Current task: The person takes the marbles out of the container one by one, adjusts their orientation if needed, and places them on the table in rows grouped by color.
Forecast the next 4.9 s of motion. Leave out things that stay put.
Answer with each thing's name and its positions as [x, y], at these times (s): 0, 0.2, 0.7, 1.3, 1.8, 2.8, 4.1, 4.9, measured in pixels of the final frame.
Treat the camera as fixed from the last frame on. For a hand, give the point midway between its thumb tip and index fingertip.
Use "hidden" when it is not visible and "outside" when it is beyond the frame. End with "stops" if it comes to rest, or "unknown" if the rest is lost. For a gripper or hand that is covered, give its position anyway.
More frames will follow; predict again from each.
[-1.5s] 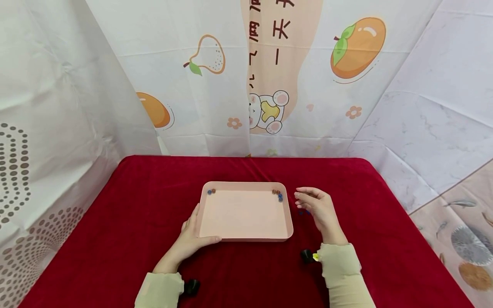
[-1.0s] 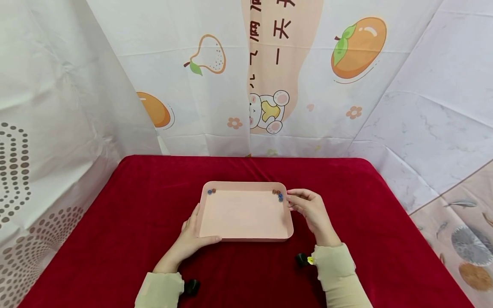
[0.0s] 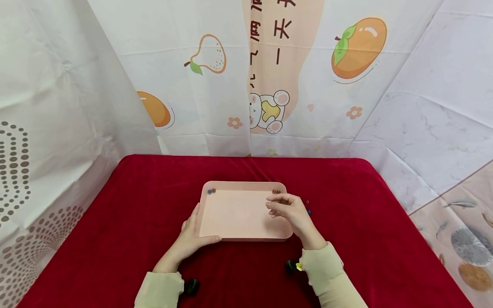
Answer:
right hand: [266, 204] [263, 203] [258, 201] [249, 195] [236, 190] [219, 190] [212, 191] [209, 193]

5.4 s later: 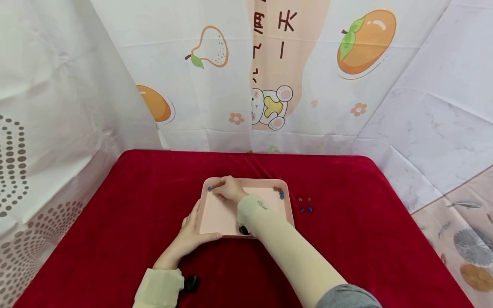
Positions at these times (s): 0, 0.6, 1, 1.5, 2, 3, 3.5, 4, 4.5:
brown glass marble: [213, 187] [213, 188] [213, 187] [213, 186] [216, 179] [228, 179] [236, 183] [253, 187] [272, 185]
right hand: [208, 191] [208, 193] [208, 193] [209, 191] [211, 181] [224, 180] [233, 184] [250, 189] [270, 186]

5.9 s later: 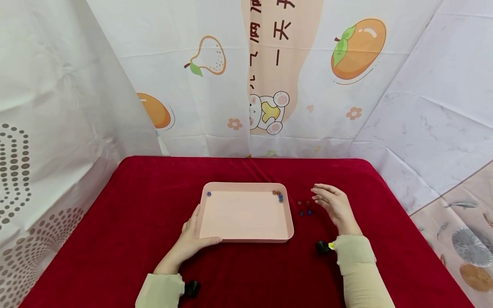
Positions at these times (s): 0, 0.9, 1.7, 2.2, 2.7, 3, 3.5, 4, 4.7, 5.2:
brown glass marble: [314, 187] [315, 196] [315, 201] stops
right hand: [314, 187] [316, 197] [316, 202] [316, 203] [316, 203] [316, 203] [316, 203] [317, 201] [320, 192] [310, 180]

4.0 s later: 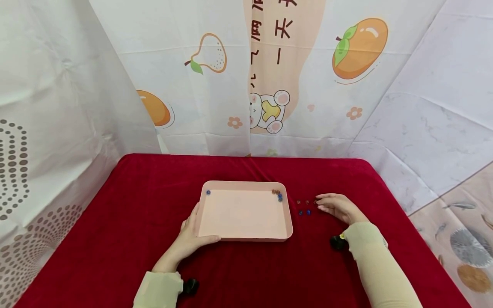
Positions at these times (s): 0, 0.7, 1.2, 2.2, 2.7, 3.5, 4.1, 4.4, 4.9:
right hand: [317, 201] [320, 191] [310, 179] [274, 167] [256, 170] [239, 177] [229, 183] [225, 186] [220, 188]

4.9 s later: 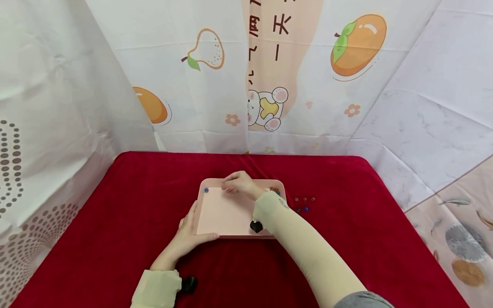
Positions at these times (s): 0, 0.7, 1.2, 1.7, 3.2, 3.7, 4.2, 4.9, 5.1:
blue glass marble: [206, 190] [206, 190] [206, 190] [206, 190] [205, 191] [210, 190] [212, 186] [226, 177] [232, 176]
right hand: [218, 186] [212, 191] [207, 190] [203, 191] [201, 195] [205, 197] [208, 192] [222, 180] [229, 179]

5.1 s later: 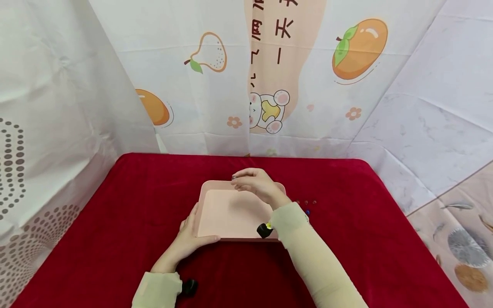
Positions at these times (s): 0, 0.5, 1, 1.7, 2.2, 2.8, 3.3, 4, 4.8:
blue glass marble: [233, 178] [256, 187] [268, 193] [296, 192] [315, 193] [320, 202] [318, 207] [317, 210] [316, 212]
right hand: [231, 181] [254, 190] [266, 196] [295, 193] [315, 195] [320, 203] [317, 207] [316, 211] [315, 213]

